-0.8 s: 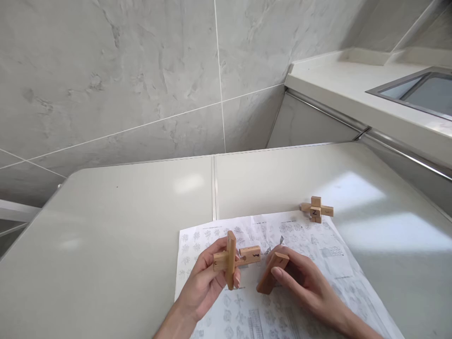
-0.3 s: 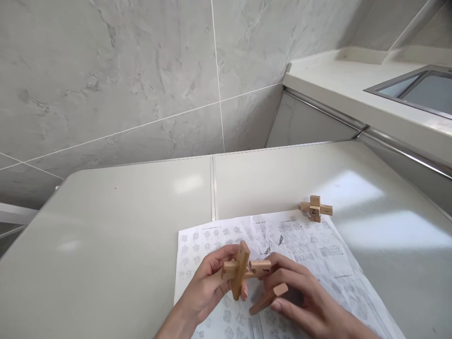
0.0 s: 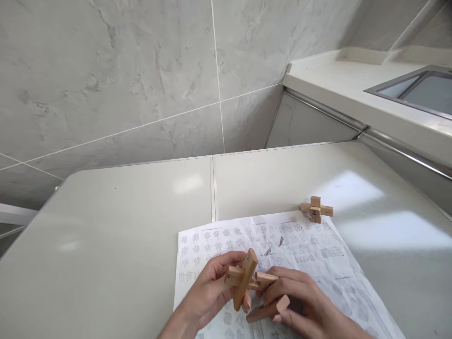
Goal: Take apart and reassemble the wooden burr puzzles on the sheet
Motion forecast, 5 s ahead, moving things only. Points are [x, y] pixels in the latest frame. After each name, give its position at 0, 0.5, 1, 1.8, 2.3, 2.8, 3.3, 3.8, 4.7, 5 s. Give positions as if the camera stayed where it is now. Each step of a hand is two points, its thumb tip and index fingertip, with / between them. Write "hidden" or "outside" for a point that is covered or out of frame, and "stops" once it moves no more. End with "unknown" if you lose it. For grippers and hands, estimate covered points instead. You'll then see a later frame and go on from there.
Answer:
partly assembled wooden cross puzzle: [248, 279] [249, 280] [249, 277] [237, 263] [240, 275] [253, 294] [256, 307] [258, 311] [255, 311] [256, 315]
flat notched wooden puzzle piece: [268, 309] [266, 313] [266, 313] [286, 258] [284, 248] [276, 256] [275, 290] [275, 301] [253, 296] [251, 302]
left hand: [246, 280]/[250, 262] [249, 276]/[254, 268] [227, 255]/[252, 262] [220, 241]/[241, 247] [229, 249]/[248, 262] [246, 264]/[262, 285] [255, 267]/[254, 301] [257, 273]/[256, 302] [249, 262]/[253, 284] [249, 264]/[257, 284]
right hand: [273, 321]/[262, 316] [269, 321]/[264, 319] [270, 324]/[261, 318] [284, 252]/[284, 267] [284, 247]/[280, 262] [284, 254]/[278, 271] [283, 281]/[268, 288] [279, 285]/[265, 290] [271, 285]/[268, 289] [267, 288]/[266, 293]

